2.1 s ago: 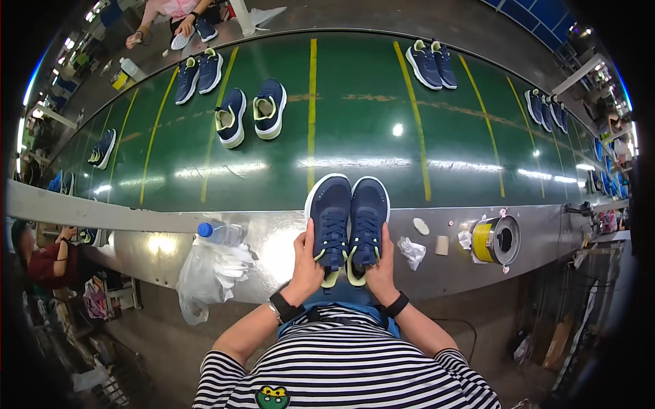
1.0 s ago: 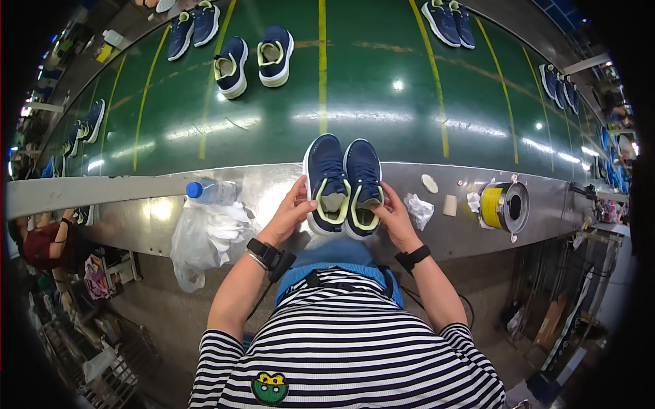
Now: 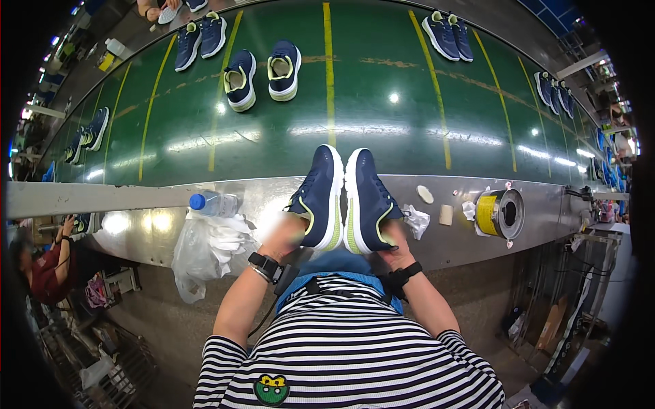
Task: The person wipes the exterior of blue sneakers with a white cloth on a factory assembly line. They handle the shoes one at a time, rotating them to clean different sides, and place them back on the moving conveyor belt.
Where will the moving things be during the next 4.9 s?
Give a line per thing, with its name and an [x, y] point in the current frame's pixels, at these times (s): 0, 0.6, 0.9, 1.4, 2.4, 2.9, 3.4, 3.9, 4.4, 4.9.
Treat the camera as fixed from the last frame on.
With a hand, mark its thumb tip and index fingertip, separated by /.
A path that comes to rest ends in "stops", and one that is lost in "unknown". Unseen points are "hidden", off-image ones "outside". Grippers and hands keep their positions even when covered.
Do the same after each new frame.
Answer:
navy sneaker with white sole (left foot): [319, 199] [318, 198] [315, 199] [312, 204] [299, 212] [291, 219] [295, 247] [295, 255] stops
navy sneaker with white sole (right foot): [368, 201] [366, 200] [365, 201] [360, 201] [352, 205] stops
white wiping cloth: [416, 220] [416, 220] [416, 220] [416, 220] [504, 220] [501, 214] [345, 254] [302, 223] [302, 248] [301, 223]
left hand: [307, 224]/[314, 217] [306, 226]/[313, 227] [304, 228]/[310, 226] [301, 237]/[305, 223] [304, 224]/[284, 195] [292, 226]/[274, 196] [285, 248]/[280, 224] [287, 256]/[282, 231] [288, 260]/[281, 233] [289, 262]/[282, 232]
right hand: [381, 226]/[375, 214] [380, 226]/[371, 217] [379, 226]/[372, 221] [370, 229]/[368, 211] [503, 216]/[507, 214] [505, 212]/[508, 209] [355, 242]/[350, 232] [307, 224]/[305, 223] [309, 240]/[307, 239] [305, 219]/[304, 219]

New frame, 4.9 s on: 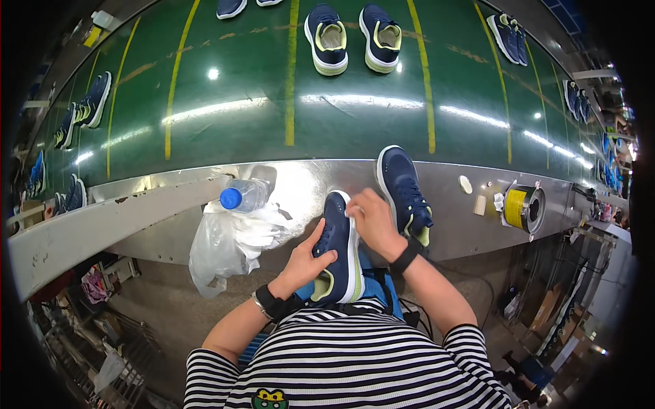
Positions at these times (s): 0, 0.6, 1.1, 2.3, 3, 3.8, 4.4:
white wiping cloth: [351, 213] [344, 194] [349, 208] [349, 203] [352, 222] [346, 213] [361, 245]
left hand: [335, 254]/[322, 219] [335, 257]/[324, 220] [334, 260]/[323, 223] [334, 260]/[324, 222] [333, 259]/[324, 222] [328, 260]/[320, 223] [324, 267]/[316, 229]
right hand: [354, 207]/[352, 207] [351, 191]/[349, 193] [354, 207]/[352, 207] [354, 200]/[351, 201] [357, 225]/[354, 223] [350, 210]/[349, 207] [365, 236]/[364, 231]

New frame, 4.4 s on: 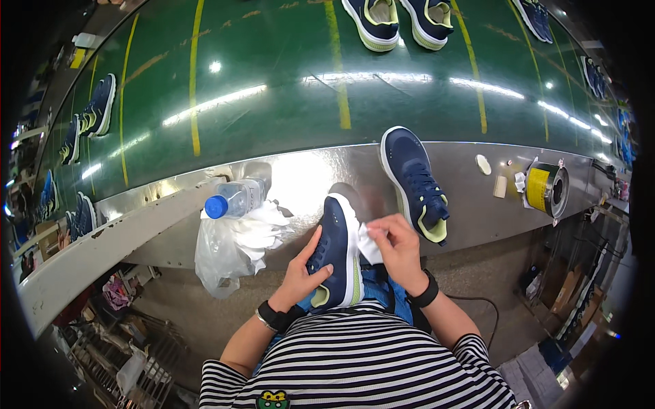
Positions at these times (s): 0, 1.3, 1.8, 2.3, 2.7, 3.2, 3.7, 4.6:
navy sneaker with white sole (left foot): [337, 252] [341, 249] [341, 249] [341, 249] [337, 249] [333, 244] [348, 200] [374, 194]
navy sneaker with white sole (right foot): [414, 184] [414, 184] [414, 184] [414, 184] [414, 184] [414, 184] [414, 184] [438, 183]
white wiping cloth: [368, 243] [355, 228] [355, 225] [348, 212] [356, 246] [347, 250] [467, 216] [468, 206]
left hand: [331, 268]/[320, 227] [345, 254]/[320, 216] [346, 254]/[320, 215] [344, 254]/[321, 215] [341, 253]/[319, 215] [328, 239]/[315, 205] [353, 194]/[321, 157] [363, 231]/[366, 222]
right hand: [373, 233]/[371, 228] [360, 217]/[357, 215] [358, 217]/[356, 214] [353, 208]/[350, 206] [361, 241]/[355, 238] [354, 252]/[350, 248] [476, 211]/[477, 202] [433, 210]/[425, 198]

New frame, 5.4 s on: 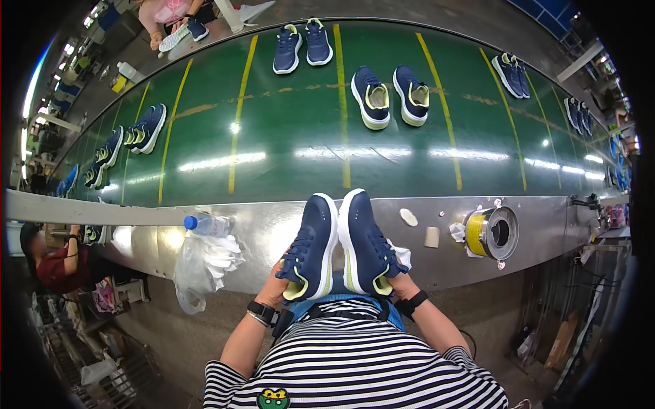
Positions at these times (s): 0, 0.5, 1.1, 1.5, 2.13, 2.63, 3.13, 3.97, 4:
navy sneaker with white sole (left foot): [311, 248] [295, 247] [296, 235] [294, 237] [296, 264] stops
navy sneaker with white sole (right foot): [364, 243] [347, 246] [320, 230] [313, 223] stops
white wiping cloth: [401, 257] [401, 257] [401, 257] [393, 248] [318, 251] [291, 219] [293, 222] [291, 275] [291, 281]
left hand: [299, 268]/[298, 247] [283, 267]/[287, 253] [293, 255]/[274, 229] [274, 235]/[276, 228] [277, 254]/[290, 253] [281, 254]/[289, 244] [285, 258]/[288, 247] [282, 256]/[294, 251] [282, 256]/[294, 251]
right hand: [377, 265]/[374, 249] [366, 268]/[364, 251] [341, 258]/[359, 230] [380, 247]/[385, 233] [314, 242]/[312, 236] [291, 214]/[293, 212] [294, 220]/[296, 220] [291, 269]/[293, 269] [291, 276]/[293, 276]

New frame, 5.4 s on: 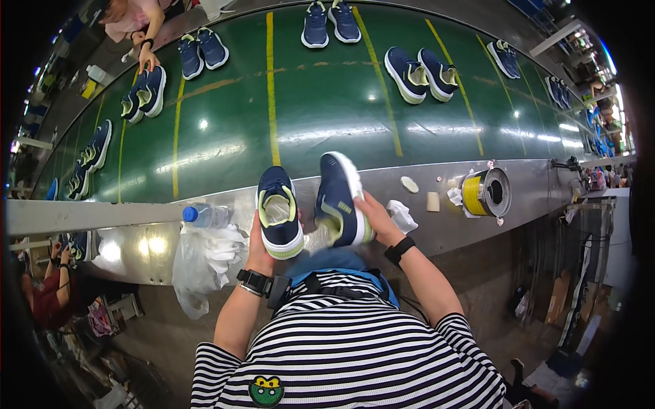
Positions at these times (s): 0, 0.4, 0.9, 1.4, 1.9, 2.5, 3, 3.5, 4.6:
navy sneaker with white sole (left foot): [278, 212] [293, 198] [307, 201] [386, 151] [491, 110] [502, 115] stops
navy sneaker with white sole (right foot): [343, 199] [352, 195] [346, 196] [419, 146] [507, 115] [515, 118] stops
navy sneaker with white sole (left foot): [405, 75] [405, 75] [405, 75] [405, 75] [405, 75] [414, 77] [276, 169] [261, 222] [260, 226]
navy sneaker with white sole (right foot): [438, 74] [438, 74] [438, 74] [438, 74] [438, 74] [438, 81] [323, 169] [303, 217] [311, 218]
small white oval eraser: [409, 184] [409, 184] [409, 184] [409, 184] [409, 184] [409, 184] [409, 184] [409, 184] [382, 186]
left hand: [257, 209]/[285, 201] [275, 190]/[303, 185] [297, 212]/[298, 205] [307, 173]/[303, 166] [420, 110]/[424, 88] [431, 104]/[427, 92] [297, 227]/[310, 219] [290, 279]/[291, 254] [313, 242]/[293, 207]
right hand: [356, 198]/[350, 191] [369, 190]/[350, 189] [348, 247]/[350, 229] [403, 185]/[402, 165] [490, 137]/[494, 127] [504, 143]/[510, 129] [394, 223]/[394, 210] [364, 254]/[365, 247] [377, 193]/[382, 188]

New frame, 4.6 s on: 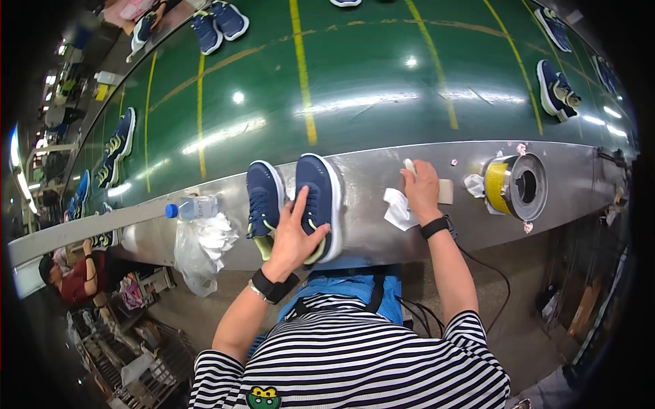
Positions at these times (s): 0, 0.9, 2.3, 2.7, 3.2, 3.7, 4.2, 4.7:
navy sneaker with white sole (right foot): [319, 204] [323, 220] [327, 219] [324, 218] [327, 223] [331, 224] [333, 216] [333, 215]
small white oval eraser: [409, 166] [346, 226] [377, 160] [407, 171] stops
small crumpled white rag: [474, 185] [474, 185] [474, 185] [474, 185] [474, 185] [474, 205] [463, 164] [463, 164]
left hand: [325, 229]/[303, 190] [340, 252]/[321, 215] [339, 253]/[321, 218] [337, 254]/[315, 215] [342, 261]/[316, 216] [337, 256]/[313, 212] [344, 255]/[318, 209] [272, 239]/[257, 219]
right hand: [405, 172]/[411, 167] [343, 223]/[348, 223] [374, 165]/[378, 162] [398, 174]/[404, 157] [352, 241]/[351, 223] [454, 225]/[463, 213] [467, 191]/[478, 180] [338, 256]/[361, 217]

